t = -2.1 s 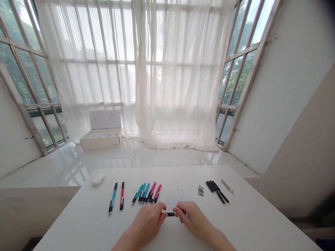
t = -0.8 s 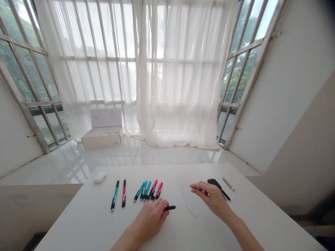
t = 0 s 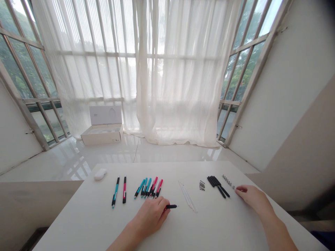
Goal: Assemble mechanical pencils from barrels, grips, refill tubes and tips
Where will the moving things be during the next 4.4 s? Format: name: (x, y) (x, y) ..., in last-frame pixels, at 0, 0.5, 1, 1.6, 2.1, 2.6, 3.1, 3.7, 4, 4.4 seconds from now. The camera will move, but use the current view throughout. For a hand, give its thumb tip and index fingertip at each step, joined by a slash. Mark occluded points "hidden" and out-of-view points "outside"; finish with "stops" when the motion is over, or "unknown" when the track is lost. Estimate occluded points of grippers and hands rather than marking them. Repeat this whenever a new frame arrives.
pink pen barrel: (166, 207) (166, 207) (165, 205) (166, 204) (167, 203) (165, 204) (165, 202) (164, 198) (162, 202) (162, 203)
black pen grip: (172, 206) (172, 207) (172, 204) (170, 206) (172, 203) (172, 204) (173, 201) (176, 196) stops
left hand: (166, 210)/(169, 210) (167, 210)/(168, 211) (166, 208)/(168, 208) (168, 208)/(167, 210) (166, 205)/(168, 207) (166, 206)/(167, 206) (166, 205)/(167, 205) (162, 202)/(169, 197) (163, 203)/(169, 202) (165, 203)/(166, 205)
right hand: (236, 190)/(236, 192) (235, 190)/(235, 191) (231, 188)/(234, 191) (172, 204)/(177, 212) (171, 208)/(173, 208) (173, 210)/(171, 205) (174, 203)/(170, 203) (179, 196)/(176, 195) (178, 196)/(177, 194) (182, 195)/(182, 194)

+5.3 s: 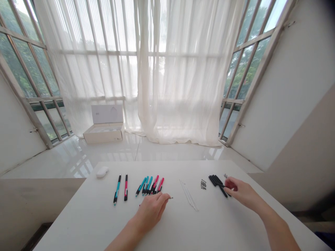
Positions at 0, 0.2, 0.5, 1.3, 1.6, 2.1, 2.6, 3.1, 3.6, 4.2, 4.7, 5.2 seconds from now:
small metal spring: (171, 198) (171, 198) (171, 200) (172, 203) (172, 204) (184, 195) (205, 190) (201, 188) (203, 189) stops
left hand: (166, 201)/(170, 201) (166, 201)/(170, 202) (167, 202)/(170, 203) (167, 204)/(169, 208) (168, 205)/(169, 209) (167, 203)/(167, 208) (165, 202)/(170, 205) (167, 203)/(171, 204) (164, 202)/(172, 202) (168, 204)/(173, 205) (169, 204)/(169, 207) (169, 204)/(168, 207)
right hand: (225, 189)/(228, 190) (226, 194)/(228, 194) (225, 196)/(227, 196) (220, 191)/(224, 194) (192, 192)/(197, 197) (188, 197)/(186, 200) (208, 192)/(209, 194) (203, 188)/(205, 193) (195, 190)/(199, 195) (177, 208)/(175, 206) (177, 205)/(177, 208) (179, 204)/(179, 208)

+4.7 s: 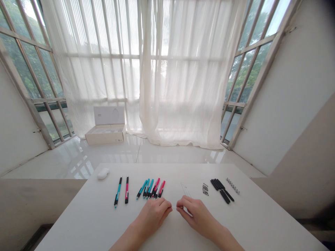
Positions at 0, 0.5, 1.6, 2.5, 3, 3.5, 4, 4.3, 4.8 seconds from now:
pink pen barrel: hidden hidden hidden (167, 209) (169, 205) (186, 191) (175, 202) (176, 203) (172, 203)
thin white refill tube: (174, 208) (175, 208) (200, 200) hidden hidden hidden hidden (189, 192) (189, 192)
left hand: (171, 208)/(170, 211) (170, 208)/(170, 211) (167, 205)/(172, 204) (170, 202)/(170, 202) (173, 203)/(168, 203) (167, 195)/(165, 199) (169, 208)/(169, 205) (176, 227)/(178, 213) (175, 226)/(177, 216)
right hand: (179, 209)/(178, 212) (180, 209)/(180, 212) (194, 187)/(196, 194) (185, 194)/(186, 200) (174, 218)/(176, 217) (186, 193)/(189, 200) (177, 206)/(177, 212) (176, 207)/(176, 210) (174, 208)/(173, 206)

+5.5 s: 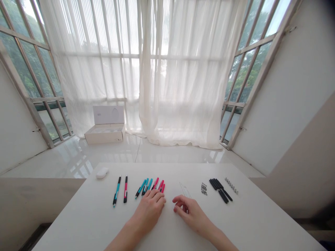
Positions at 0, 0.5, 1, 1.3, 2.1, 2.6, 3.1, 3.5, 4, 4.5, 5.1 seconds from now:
pink pen barrel: (126, 192) (129, 187) (132, 182) (134, 180) (165, 206) (166, 207) (164, 208) (163, 209) (165, 208) hidden hidden
black pen grip: (126, 180) (131, 178) (136, 175) (139, 174) (170, 205) (171, 206) (171, 207) (169, 207) (170, 207) (171, 204) (171, 204)
silver cone tip: hidden hidden hidden (142, 171) (176, 205) (176, 206) (175, 205) (174, 205) (175, 206) (176, 202) (216, 183)
left hand: (162, 203)/(166, 205) (129, 182)/(127, 182) (126, 186)/(127, 184) (135, 182)/(139, 175) (165, 207)/(167, 209) (168, 207)/(167, 209) (166, 208)/(168, 210) (166, 211)/(166, 211) (167, 210)/(169, 211) (165, 206)/(169, 207) (166, 210)/(173, 202)
right hand: (176, 209)/(172, 207) (178, 206)/(174, 205) (178, 206)/(175, 207) (178, 204)/(175, 206) (175, 205)/(177, 212) (175, 204)/(179, 215) (175, 205)/(176, 212) (175, 207)/(173, 209) (175, 204)/(177, 214) (177, 203)/(174, 204) (217, 185)/(217, 186)

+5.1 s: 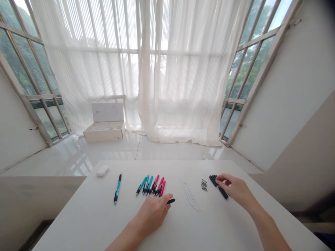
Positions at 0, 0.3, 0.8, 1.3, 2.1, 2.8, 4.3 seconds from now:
black pen grip: (172, 201) (171, 202) (172, 202) (174, 205) (175, 206) (174, 203) (178, 198)
silver cone tip: (217, 179) (244, 190) (239, 191) stops
left hand: (167, 207)/(173, 199) (167, 207)/(173, 202) (168, 207)/(170, 206) (170, 208)/(170, 209) (169, 209)/(170, 211) (168, 206)/(170, 207) (168, 204)/(169, 205)
right hand: (217, 181)/(217, 183) (245, 193)/(244, 194) (238, 192)/(241, 193) (184, 196)/(185, 199) (177, 210)/(178, 211) (178, 207)/(177, 208) (180, 201)/(178, 199)

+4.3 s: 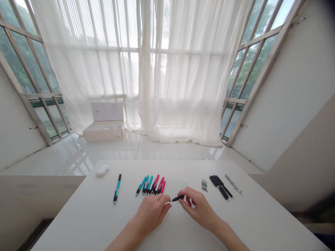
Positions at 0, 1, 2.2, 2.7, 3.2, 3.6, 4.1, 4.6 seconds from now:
black pen grip: (178, 198) (214, 185) (215, 186) (219, 192) stops
small metal spring: hidden (171, 201) (172, 204) (174, 210) (203, 193) (204, 189) (206, 193) hidden
thin white refill tube: (171, 201) (170, 202) (171, 204) (173, 210) (173, 204) (174, 203) (173, 202) (175, 195)
left hand: (168, 204)/(169, 205) (167, 204)/(169, 206) (168, 205)/(166, 210) (171, 210)/(165, 215) (166, 207)/(166, 213) (167, 205)/(168, 210) (167, 206)/(174, 206) (166, 200)/(168, 202)
right hand: (180, 201)/(178, 199) (216, 190)/(219, 191) (211, 187)/(215, 191) (178, 210)/(178, 216) (207, 194)/(206, 197) (207, 190)/(207, 193) (176, 206)/(176, 209) (182, 194)/(182, 197)

